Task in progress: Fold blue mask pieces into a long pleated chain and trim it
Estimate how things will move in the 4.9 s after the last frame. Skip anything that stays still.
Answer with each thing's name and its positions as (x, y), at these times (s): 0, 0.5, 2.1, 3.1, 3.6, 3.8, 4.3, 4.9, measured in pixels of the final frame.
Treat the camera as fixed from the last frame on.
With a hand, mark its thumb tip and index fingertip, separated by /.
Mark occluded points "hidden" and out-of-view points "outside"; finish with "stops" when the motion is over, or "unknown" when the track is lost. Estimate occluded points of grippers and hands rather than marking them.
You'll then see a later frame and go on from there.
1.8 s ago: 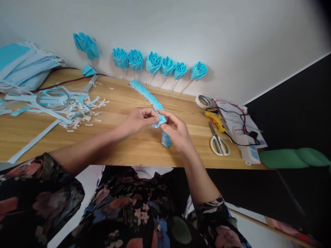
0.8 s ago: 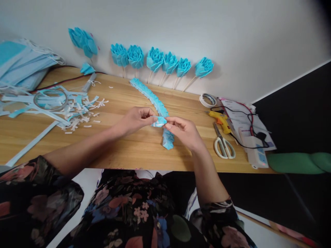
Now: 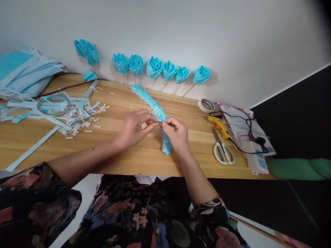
small folded blue mask piece: (158, 115) (162, 118) (161, 113) (165, 128) (162, 115) (160, 107) (159, 115) (157, 118)
right hand: (162, 123)/(162, 128) (161, 125)/(160, 129) (164, 122)/(163, 126) (168, 126)/(168, 128) (166, 115)/(166, 119) (164, 109)/(164, 113) (161, 116)/(160, 121) (159, 118)/(159, 122)

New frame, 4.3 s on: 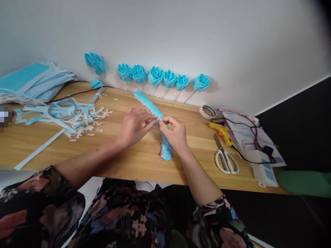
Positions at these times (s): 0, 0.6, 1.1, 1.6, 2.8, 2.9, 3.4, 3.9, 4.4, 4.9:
small folded blue mask piece: (158, 121) (157, 123) (157, 123) (156, 123) (161, 116) (161, 115) (160, 117) (159, 116) (161, 115) (163, 115)
left hand: (156, 120)/(157, 120) (154, 121)/(155, 126) (154, 121)/(153, 127) (153, 119)/(152, 125) (111, 105)/(106, 113) (103, 109)/(98, 114) (160, 116)/(158, 117) (160, 116)/(157, 117) (160, 114)/(158, 114) (160, 118)/(160, 119)
right hand: (160, 122)/(159, 126) (158, 123)/(158, 128) (157, 124)/(157, 128) (158, 123)/(157, 126) (164, 117)/(163, 121) stops

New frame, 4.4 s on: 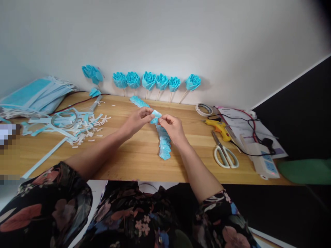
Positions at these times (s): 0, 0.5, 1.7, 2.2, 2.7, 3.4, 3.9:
small folded blue mask piece: (156, 116) (157, 117) (158, 116) (157, 116) (151, 129) (161, 132) (167, 168)
left hand: (154, 115)/(153, 115) (155, 119)/(155, 120) (150, 115)/(149, 118) (85, 116)/(81, 119) (151, 127)/(154, 124) (157, 128)/(156, 132) (155, 149)/(159, 154)
right hand: (159, 119)/(158, 123) (159, 119)/(159, 123) (161, 118)/(162, 122) (160, 119)/(159, 123) (155, 130)/(155, 133) (165, 134)/(165, 137) (172, 166)/(170, 166)

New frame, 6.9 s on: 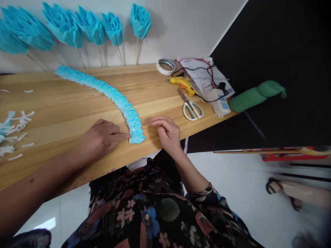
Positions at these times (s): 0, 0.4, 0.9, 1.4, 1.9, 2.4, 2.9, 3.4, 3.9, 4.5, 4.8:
black glue gun cord: (202, 99) (202, 99) (202, 99) (202, 99) (202, 99) (202, 99) (202, 99) (213, 64) (166, 80) (150, 84) (150, 84)
left hand: (119, 137)/(127, 138) (120, 137)/(129, 137) (118, 134)/(128, 136) (122, 136)/(129, 138) (118, 136)/(127, 137) (122, 135)/(117, 141) (126, 133)/(122, 138) (120, 135)/(119, 138) (122, 133)/(121, 136) stops
right hand: (160, 126)/(150, 127) (157, 127)/(146, 127) (148, 131)/(137, 133) (145, 131)/(136, 136) (162, 144)/(153, 136) (165, 145)/(157, 136) (226, 89)/(226, 88) (220, 76)/(217, 68) (186, 104)/(177, 100) (188, 90)/(189, 85) (183, 88)/(188, 87)

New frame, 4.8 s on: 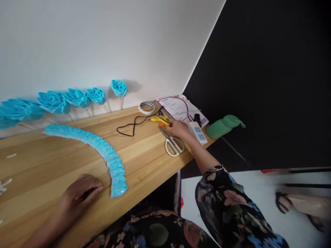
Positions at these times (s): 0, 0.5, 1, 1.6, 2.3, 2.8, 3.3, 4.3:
yellow hot glue gun: (162, 120) (162, 104) (153, 107) stops
black glue gun cord: (135, 125) (142, 111) (133, 116) (132, 113) stops
right hand: (164, 125)/(169, 122) (166, 110)/(170, 109) (159, 113)/(162, 110) (182, 118)/(180, 119) (176, 128)/(175, 126) (178, 125)/(178, 125) (178, 131)/(178, 132) (143, 171)/(136, 168)

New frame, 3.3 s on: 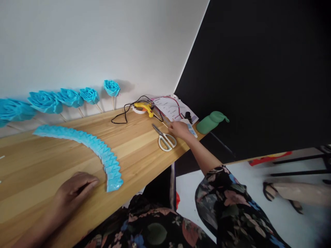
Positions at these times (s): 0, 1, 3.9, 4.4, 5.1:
right hand: (170, 128)/(171, 129) (138, 164)/(131, 163) unknown

